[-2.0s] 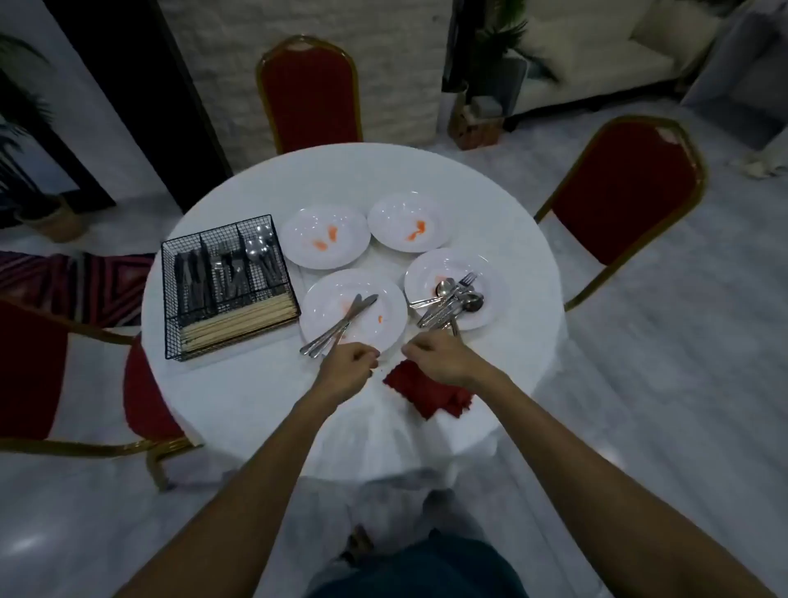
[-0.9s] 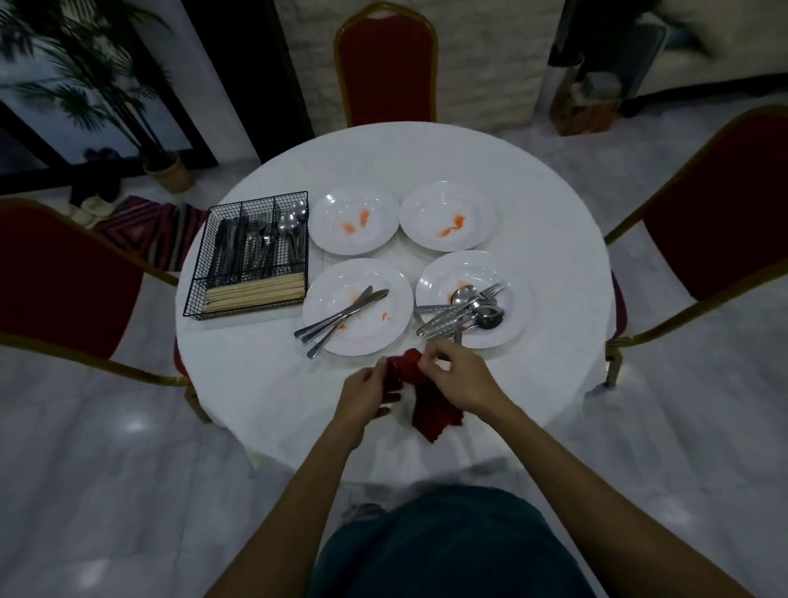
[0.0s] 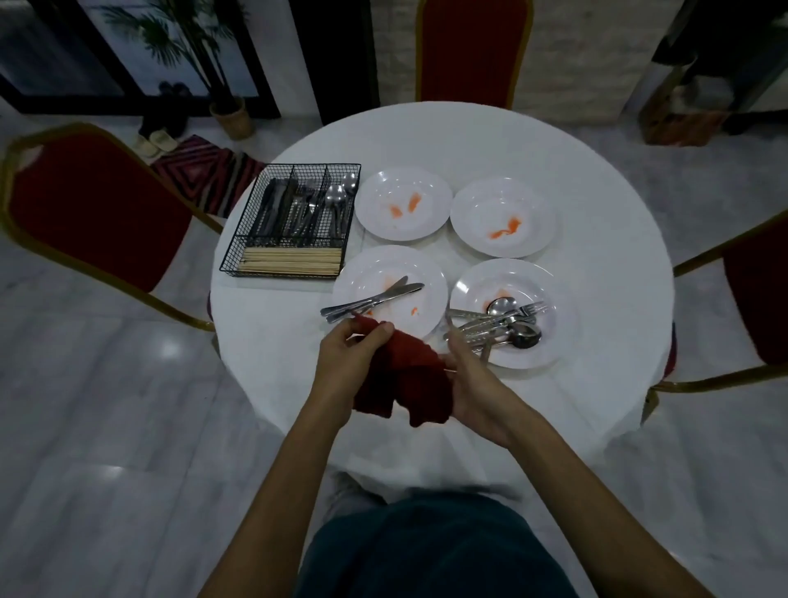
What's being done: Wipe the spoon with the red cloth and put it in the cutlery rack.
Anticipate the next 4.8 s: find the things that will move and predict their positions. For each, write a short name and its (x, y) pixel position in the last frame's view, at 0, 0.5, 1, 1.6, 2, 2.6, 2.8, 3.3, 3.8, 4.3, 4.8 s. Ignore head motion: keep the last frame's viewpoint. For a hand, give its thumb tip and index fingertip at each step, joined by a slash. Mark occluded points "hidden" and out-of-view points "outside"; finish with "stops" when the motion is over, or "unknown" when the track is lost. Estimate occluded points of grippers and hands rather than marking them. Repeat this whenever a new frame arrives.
red cloth: (403, 375) (426, 367) (426, 352) (520, 357) (529, 373) (505, 388) (509, 381) (546, 387) (575, 389) (566, 321) (520, 318)
metal spoon: hidden hidden hidden hidden hidden hidden hidden hidden (506, 310) (542, 315) (495, 331)
left hand: (393, 323)/(387, 324) (409, 343)/(402, 337) (414, 336)/(419, 329) (503, 330)/(490, 315) (508, 376)/(540, 323) (525, 342)/(532, 325) (538, 345)/(545, 330) (491, 338)/(485, 333) (499, 322)/(495, 333) (522, 344)/(529, 359) (479, 337)/(480, 358)
right hand: (441, 329)/(412, 361) (442, 350)/(459, 328) (446, 332)/(441, 316) (533, 373)/(549, 345) (531, 354)/(538, 361) (513, 370)/(499, 378) (508, 364)/(499, 356) (570, 373)/(556, 373) (603, 376)/(578, 376) (604, 316)/(554, 301) (520, 309)/(519, 301)

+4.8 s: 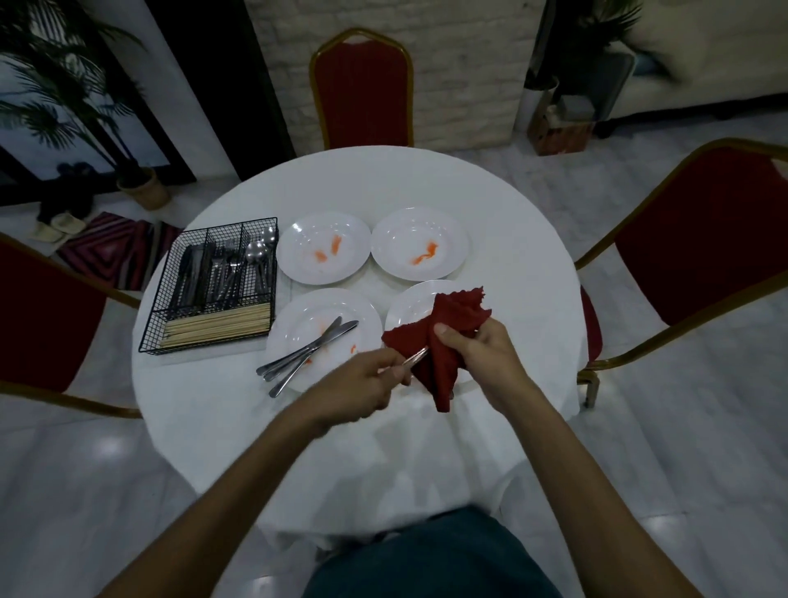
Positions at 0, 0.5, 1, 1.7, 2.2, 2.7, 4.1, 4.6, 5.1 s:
red cloth: (438, 338) (405, 363) (404, 322) (392, 367) (375, 362) (316, 354) (307, 318) (352, 321) (461, 374)
metal spoon: (419, 355) (371, 353) (385, 362) (403, 375) (360, 318) (286, 309) (250, 261) stops
left hand: (403, 365)/(408, 385) (366, 350)/(366, 366) (388, 357)/(397, 384) (374, 319)/(380, 336) (341, 303)/(346, 327) (256, 290)/(263, 307) (268, 268)/(259, 281) (302, 280)/(302, 287) (420, 401)/(424, 405)
right hand: (438, 329)/(436, 321) (408, 366)/(408, 363) (416, 311)/(411, 312) (391, 339)/(382, 354) (368, 336)/(365, 344) (305, 329)/(305, 343) (301, 304)/(299, 307) (354, 294)/(348, 302) (476, 341)/(459, 353)

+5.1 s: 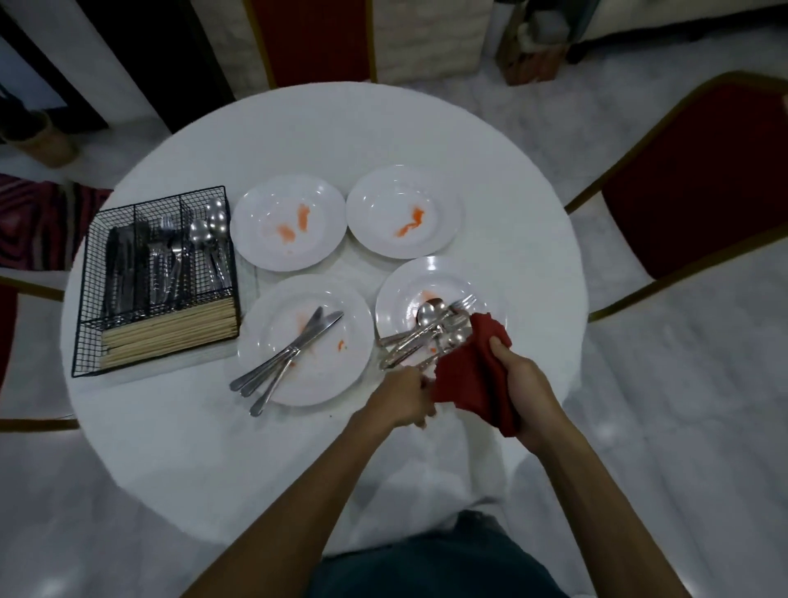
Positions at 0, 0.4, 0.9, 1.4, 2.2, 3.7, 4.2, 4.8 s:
red cloth: (474, 376) (525, 389) (497, 380) (469, 327) (477, 426) (423, 378) (402, 420) (327, 390)
metal spoon: (432, 330) (443, 345) (452, 364) (474, 369) (441, 392) (424, 371) (354, 357) (263, 333)
left hand: (426, 404)/(430, 407) (482, 391)/(455, 409) (442, 380)/(449, 396) (477, 410)/(481, 443) (404, 359)/(409, 374) (386, 298)/(389, 320) (321, 299)/(322, 319) (259, 307)/(270, 326)
right hand: (489, 339)/(468, 351) (542, 350)/(519, 362) (529, 350)/(504, 362) (482, 314)/(467, 314) (478, 425)/(463, 413) (418, 352)/(411, 356) (382, 386)/(374, 388) (307, 358)/(301, 364)

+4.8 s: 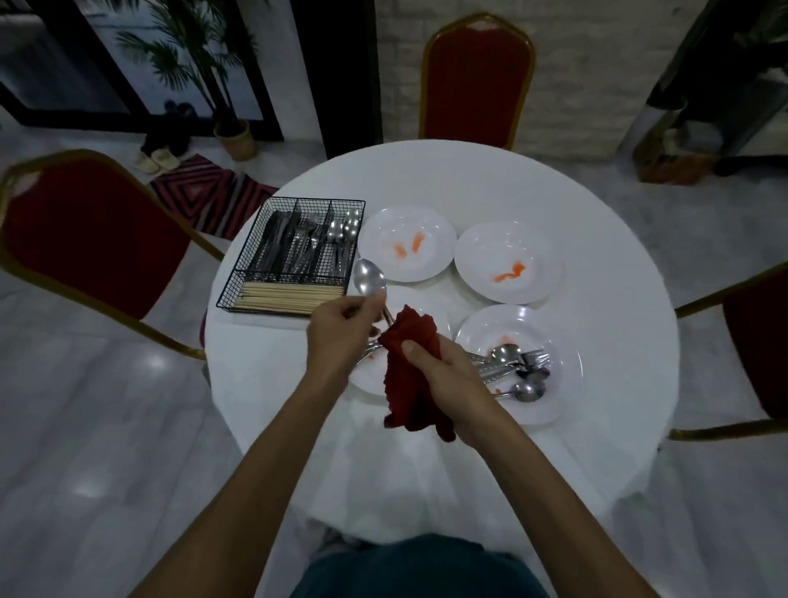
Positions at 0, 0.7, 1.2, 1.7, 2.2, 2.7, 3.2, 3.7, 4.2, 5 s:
red cloth: (411, 374) (376, 317) (378, 330) (431, 368) (515, 445) (563, 443) (537, 371) (516, 436) (524, 449) (524, 355)
metal spoon: (383, 308) (323, 242) (324, 235) (332, 236) hidden hidden hidden hidden hidden hidden
metal spoon: (508, 393) (508, 393) (508, 393) (508, 393) (502, 395) (517, 390) (512, 399) (471, 365) (469, 375) (482, 383)
left hand: (384, 290)/(385, 308) (330, 254)/(329, 261) (336, 250)/(334, 247) (413, 333)/(415, 328) (489, 415)/(468, 413) (492, 407)/(490, 419) (499, 431)/(504, 443) (461, 341)/(459, 347) (455, 352)/(452, 357) (492, 410)/(493, 436)
right hand: (405, 342)/(397, 346) (379, 290)/(373, 297) (386, 304)/(383, 311) (445, 343)/(443, 342) (545, 417)/(529, 413) (600, 430)/(572, 435) (539, 374)/(535, 362) (504, 418)/(497, 409) (507, 430)/(509, 434) (529, 348)/(517, 347)

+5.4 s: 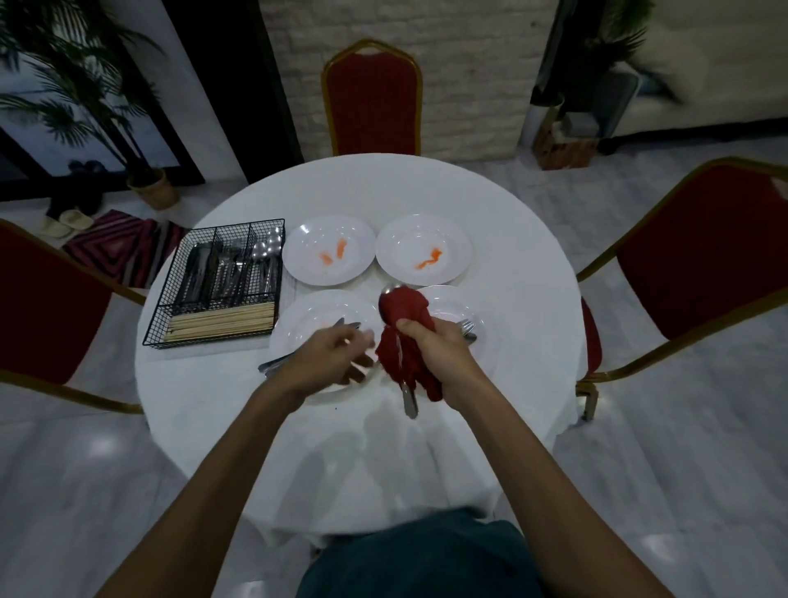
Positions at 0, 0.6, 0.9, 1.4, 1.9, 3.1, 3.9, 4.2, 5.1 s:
red cloth: (404, 339) (382, 371) (382, 372) (344, 362) (298, 342) (311, 325) (433, 372) (448, 383) (431, 335)
metal spoon: (400, 358) (367, 383) (361, 351) (321, 323) (275, 300) (254, 248) hidden hidden hidden
metal spoon: hidden hidden (417, 344) (417, 344) (417, 344) (417, 344) (417, 344) (417, 343) (426, 358)
left hand: (373, 332)/(375, 350) (364, 321)/(372, 327) (346, 312)/(347, 326) (320, 299)/(323, 319) (285, 326)/(293, 317) (260, 263)/(267, 258) (402, 363)/(395, 351) (401, 362)/(386, 356) (423, 373)/(429, 386)
right hand: (401, 324)/(396, 333) (374, 343)/(357, 364) (364, 362)/(359, 368) (327, 352)/(327, 359) (289, 328)/(283, 335) (305, 315)/(301, 321) (429, 357)/(421, 365) (445, 368)/(436, 376) (447, 323)/(424, 326)

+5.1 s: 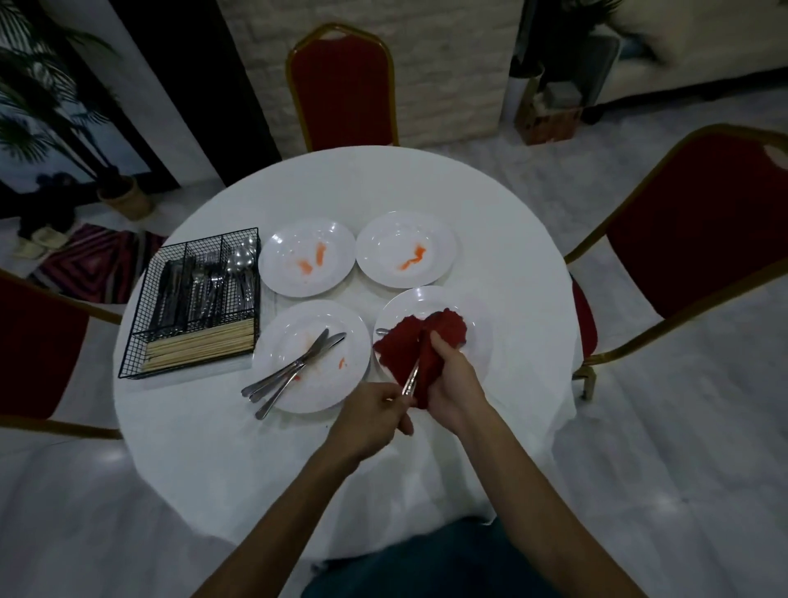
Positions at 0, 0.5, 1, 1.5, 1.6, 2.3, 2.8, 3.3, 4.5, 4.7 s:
red cloth: (416, 348) (420, 376) (413, 392) (413, 345) (416, 350) (383, 387) (362, 390) (300, 384) (367, 380) (417, 401)
metal spoon: (414, 371) (384, 370) (368, 377) (392, 381) (399, 389) (362, 355) (325, 352) (253, 336) (233, 280) (233, 280)
left hand: (409, 391)/(418, 404) (335, 367)/(339, 378) (334, 367)/(334, 376) (389, 389)/(386, 413) (370, 372)/(371, 387) (357, 346)/(356, 362) (315, 335)/(322, 341) (264, 339)/(267, 346) (330, 324)/(333, 332) (392, 346)/(394, 353)
right hand: (432, 334)/(409, 337) (407, 374)/(407, 361) (403, 395)/(404, 393) (406, 335)/(396, 346) (406, 340)/(398, 349) (367, 384)/(365, 389) (341, 386)/(343, 391) (288, 376)/(284, 384) (365, 359)/(355, 370) (415, 378)/(406, 386)

